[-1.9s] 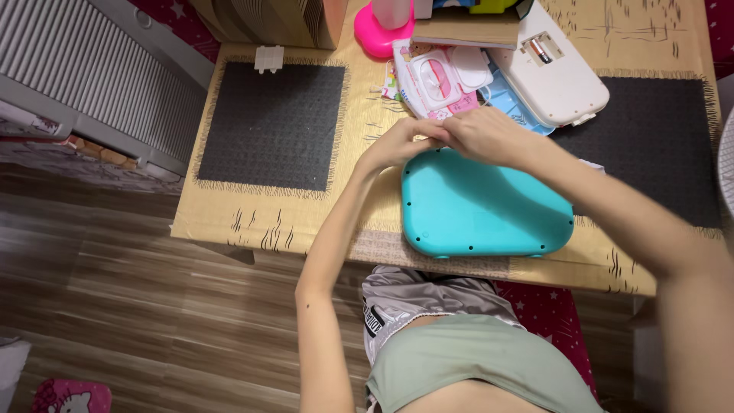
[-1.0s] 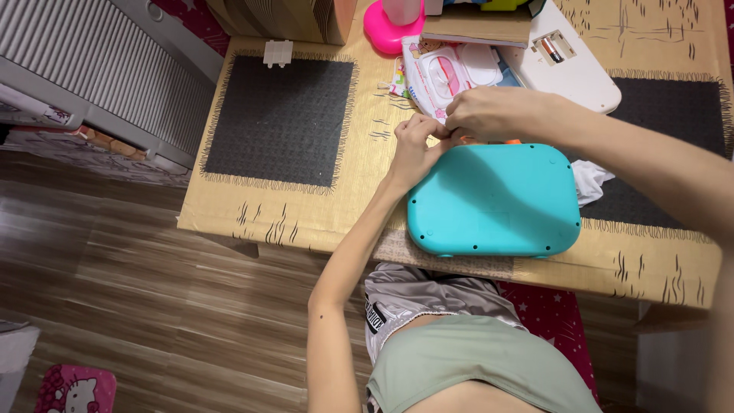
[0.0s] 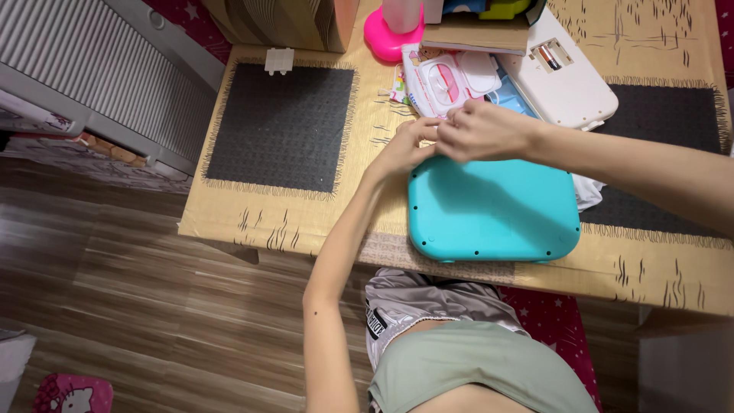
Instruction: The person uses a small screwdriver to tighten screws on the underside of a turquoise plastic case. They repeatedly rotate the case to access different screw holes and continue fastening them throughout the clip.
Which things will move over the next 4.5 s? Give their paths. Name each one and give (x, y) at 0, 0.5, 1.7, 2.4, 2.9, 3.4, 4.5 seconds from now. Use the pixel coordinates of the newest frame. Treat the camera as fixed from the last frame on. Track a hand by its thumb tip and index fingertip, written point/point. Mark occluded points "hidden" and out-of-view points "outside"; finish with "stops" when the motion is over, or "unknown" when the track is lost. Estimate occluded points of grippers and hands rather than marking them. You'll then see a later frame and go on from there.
left hand: (440, 148)/(450, 139) (448, 151)/(446, 143) (450, 149)/(443, 135) (444, 149)/(450, 142) (441, 144)/(441, 134) (445, 151)/(441, 133) (448, 151)/(433, 143)
right hand: (457, 138)/(444, 128) (449, 142)/(457, 137) (454, 138)/(448, 123) (456, 141)/(453, 133) (451, 146)/(455, 131) (451, 139)/(445, 129) (441, 142)/(461, 132)

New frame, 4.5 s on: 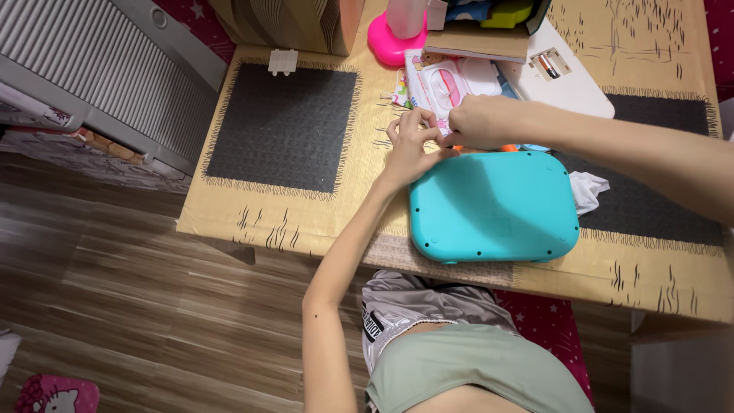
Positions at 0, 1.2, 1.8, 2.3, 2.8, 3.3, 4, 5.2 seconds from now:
small black screwdriver: hidden hidden (452, 140) (453, 140) (452, 137) (451, 134) (446, 138) (526, 138)
left hand: (455, 157)/(440, 148) (456, 155)/(443, 144) (445, 154)/(451, 116) (456, 157)/(456, 88) (456, 151)/(452, 101) (447, 150)/(450, 95) (449, 151)/(449, 96) (458, 160)/(444, 138)
right hand: (448, 147)/(469, 139) (463, 150)/(468, 144) (460, 157)/(463, 137) (461, 149)/(452, 138) (451, 137)/(458, 138) (457, 142)/(457, 140) (449, 137)/(466, 135) (535, 104)/(530, 109)

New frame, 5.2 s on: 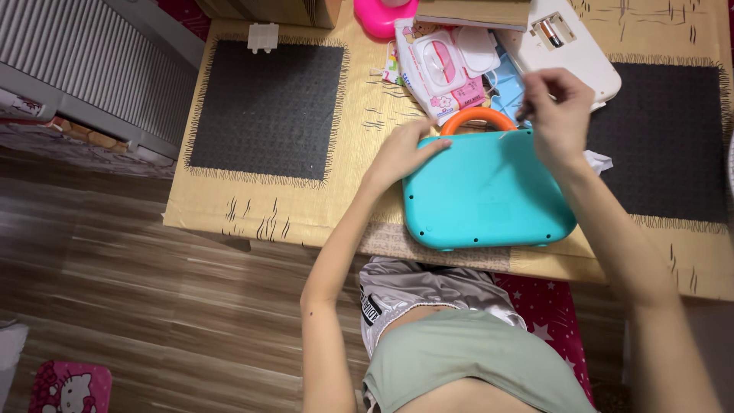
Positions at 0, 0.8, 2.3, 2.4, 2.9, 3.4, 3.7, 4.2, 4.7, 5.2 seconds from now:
turquoise plastic case with orange handle: (489, 189) (509, 123) (480, 141) (483, 170) (498, 196) stops
small black screwdriver: (522, 117) hidden hidden (621, 162) (455, 145) (425, 146) (431, 148) (439, 143) stops
left hand: (450, 144)/(435, 120) (405, 104)/(415, 123) (414, 160)/(414, 126) (427, 171)/(420, 136) (447, 186)/(439, 167) (425, 160)/(420, 146) (428, 158)/(432, 146) (432, 162)/(436, 152) stops
right hand: (531, 80)/(525, 85) (560, 167)/(577, 143) (599, 115)/(603, 97) (640, 131)/(653, 99) (464, 131)/(456, 126) (435, 146)/(422, 141) (436, 147)/(418, 132) (438, 150)/(435, 140) (438, 149)/(435, 138) (440, 150)/(430, 132)

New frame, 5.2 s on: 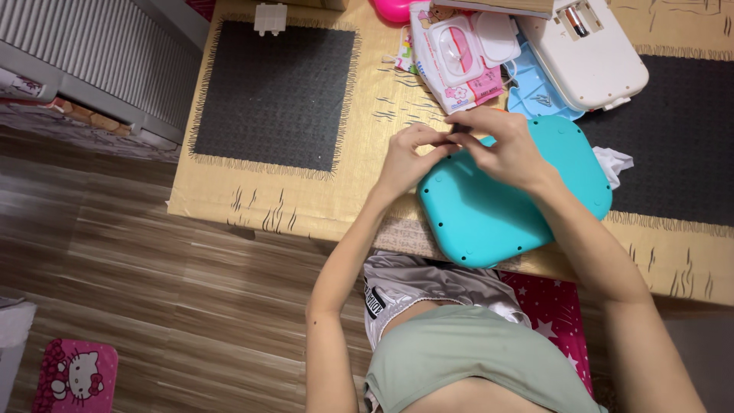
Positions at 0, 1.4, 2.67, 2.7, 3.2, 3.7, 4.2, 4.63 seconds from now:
right hand: (458, 138)/(450, 118) (455, 134)/(449, 116) (456, 138)/(453, 123) (456, 138)/(451, 124) (448, 134)/(456, 116) (449, 125)/(450, 112) (452, 133)/(449, 120) (452, 131)/(450, 113)

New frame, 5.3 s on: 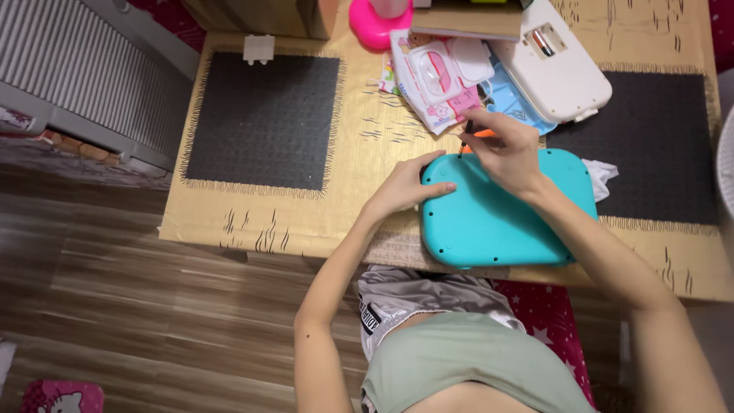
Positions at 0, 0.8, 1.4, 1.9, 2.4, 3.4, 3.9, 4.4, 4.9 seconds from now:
small black screwdriver: (467, 133) (466, 133) (467, 136) (467, 135) (470, 127) (464, 129) (481, 127) (474, 133) (471, 134)
left hand: (453, 190)/(442, 154) (454, 188)/(444, 151) (453, 187)/(447, 152) (455, 188)/(447, 152) (457, 191)/(451, 150) (468, 147)/(455, 139) (452, 160)/(452, 137) (459, 178)/(456, 164) (461, 155)/(463, 134)
right hand: (465, 136)/(467, 116) (468, 132)/(463, 112) (474, 128)/(468, 114) (465, 126)/(465, 108) (473, 122)/(475, 104) (471, 131)/(471, 116) (490, 119)/(486, 106) (472, 137)/(475, 117) (473, 138)/(466, 116)

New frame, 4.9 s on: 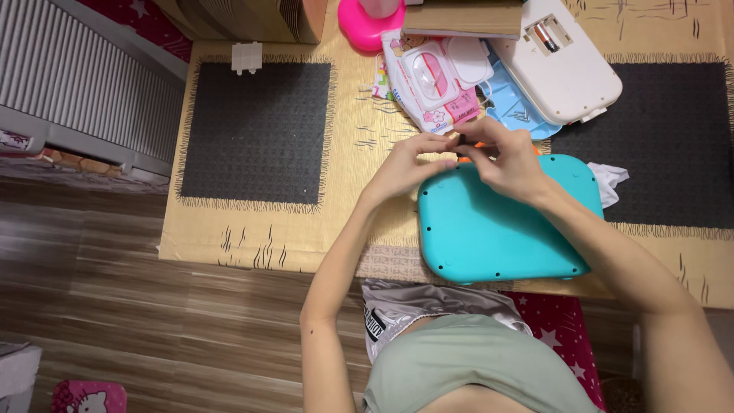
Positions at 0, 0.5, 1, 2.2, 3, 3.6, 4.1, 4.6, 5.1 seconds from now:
turquoise plastic case with orange handle: (510, 218) (510, 218) (510, 218) (419, 146) (495, 142) (468, 163) (489, 178) (490, 182) (496, 187)
small black screwdriver: (461, 143) (458, 150) (469, 150) hidden (554, 196) (490, 205) (454, 205) (442, 206) (443, 204)
left hand: (452, 165)/(454, 142) (457, 155)/(461, 140) (464, 163)/(463, 145) (377, 83)/(404, 69) (448, 216)/(403, 158) (426, 229)/(386, 184) (439, 231)/(408, 183) (440, 232)/(411, 184) (443, 230)/(418, 181)
right hand: (463, 148)/(454, 126) (465, 141)/(463, 129) (470, 134)/(472, 129) (446, 185)/(474, 161) (575, 179)/(561, 140) (477, 205)/(495, 191) (462, 209)/(479, 199) (450, 209)/(457, 200) (449, 203)/(454, 197)

